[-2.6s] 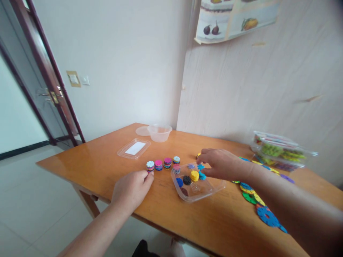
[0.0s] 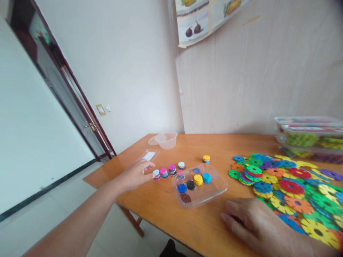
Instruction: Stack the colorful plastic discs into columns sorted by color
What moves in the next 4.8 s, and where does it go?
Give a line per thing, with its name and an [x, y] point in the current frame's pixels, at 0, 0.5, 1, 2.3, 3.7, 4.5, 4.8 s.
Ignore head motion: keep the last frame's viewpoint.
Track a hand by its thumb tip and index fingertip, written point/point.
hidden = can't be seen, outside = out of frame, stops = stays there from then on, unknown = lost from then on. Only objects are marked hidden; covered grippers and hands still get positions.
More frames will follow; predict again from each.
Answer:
pale blue-white plastic disc: [156, 172] [156, 172] [154, 168] [214, 188] stops
yellow plastic disc: hidden hidden [156, 172] [156, 172] [158, 166] [200, 178] [200, 177]
left hand: [156, 175]/[156, 168] [157, 178]/[158, 175] [156, 172]/[158, 169] [211, 186]/[217, 190] [159, 170]/[160, 166] [200, 181]/[199, 178] [198, 179]/[195, 179]

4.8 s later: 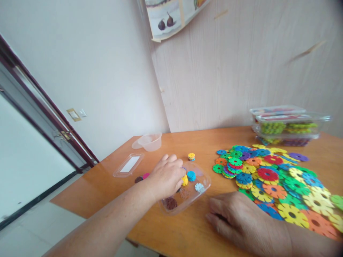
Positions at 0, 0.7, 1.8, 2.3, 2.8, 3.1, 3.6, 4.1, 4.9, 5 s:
yellow plastic disc: [191, 155] [191, 155] [182, 156] [183, 177] [182, 177] [182, 177] [182, 177] [182, 177] hidden hidden
yellow plastic disc: hidden hidden [192, 155] [192, 155] [192, 155] [192, 155] [190, 152] [182, 153] [184, 177] [184, 177]
left hand: [183, 181]/[180, 181] [190, 157]/[189, 154] [184, 161]/[184, 155] [182, 179]/[184, 176] [184, 154]/[185, 152] [192, 158]/[192, 152] [191, 157]/[190, 154] [183, 156]/[184, 153] [182, 177]/[183, 179] [182, 178]/[183, 179]

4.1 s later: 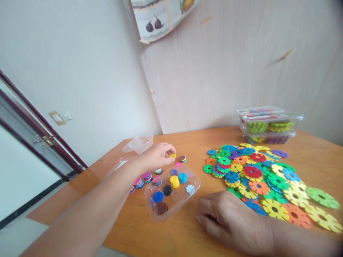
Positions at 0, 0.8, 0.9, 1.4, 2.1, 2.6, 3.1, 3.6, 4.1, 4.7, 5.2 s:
yellow plastic disc: [173, 156] [175, 180] stops
magenta plastic disc: [178, 165] [178, 165] [178, 165] [178, 165] [178, 164] [178, 164] [177, 162] [174, 173] [181, 196] stops
left hand: [173, 159]/[175, 155] [172, 181]/[174, 182] [173, 181]/[174, 182] [169, 166]/[173, 165] [179, 167]/[175, 162] [181, 169]/[176, 166] [178, 166]/[175, 163] [175, 173]/[175, 170] [177, 192]/[182, 193] [155, 167]/[159, 165] [153, 183]/[158, 176]

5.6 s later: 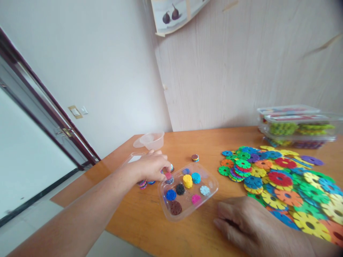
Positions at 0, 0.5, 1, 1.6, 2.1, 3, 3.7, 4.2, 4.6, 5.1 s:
coral pink plastic disc: [168, 175] [190, 185] [196, 197] [196, 197] [196, 197] hidden hidden hidden hidden hidden
magenta plastic disc: [159, 172] [159, 172] [159, 172] [159, 172] [158, 170] [196, 195] [196, 197] stops
left hand: [166, 178]/[167, 175] [190, 187]/[189, 186] [191, 194]/[196, 193] [153, 176]/[157, 167] [157, 174]/[157, 169] [189, 197]/[193, 200] [192, 192]/[192, 199] [189, 194]/[192, 203] [192, 195]/[197, 206] [171, 170]/[173, 172]

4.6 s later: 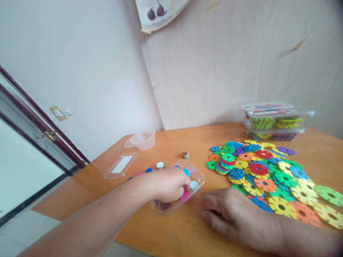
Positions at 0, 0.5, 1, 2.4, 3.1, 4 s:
magenta plastic disc: [139, 174] [139, 175] [138, 176] [184, 195] stops
dark blue plastic disc: [149, 170] [149, 170] [149, 170] hidden [150, 171] [159, 171]
left hand: [180, 191]/[186, 201] [159, 168]/[162, 170] [138, 182]/[140, 176] [176, 190]/[182, 190] [148, 177]/[149, 172] [159, 178]/[163, 172]

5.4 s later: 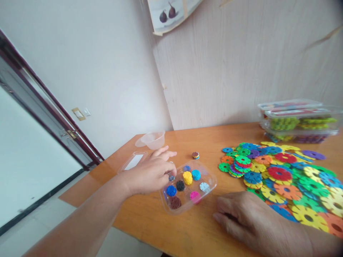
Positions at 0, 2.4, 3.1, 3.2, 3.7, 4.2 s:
yellow plastic disc: hidden [159, 168] [158, 163] [158, 163] [166, 191] [172, 235]
left hand: [166, 177]/[173, 180] [163, 167]/[158, 175] [160, 165]/[157, 171] [161, 166]/[160, 170] [166, 197]/[167, 174] [167, 237]/[167, 201]
right hand: [222, 217]/[232, 228] [224, 217]/[233, 228] [222, 216]/[231, 228] [221, 215]/[231, 227] [200, 223]/[185, 204] [180, 241]/[172, 221]

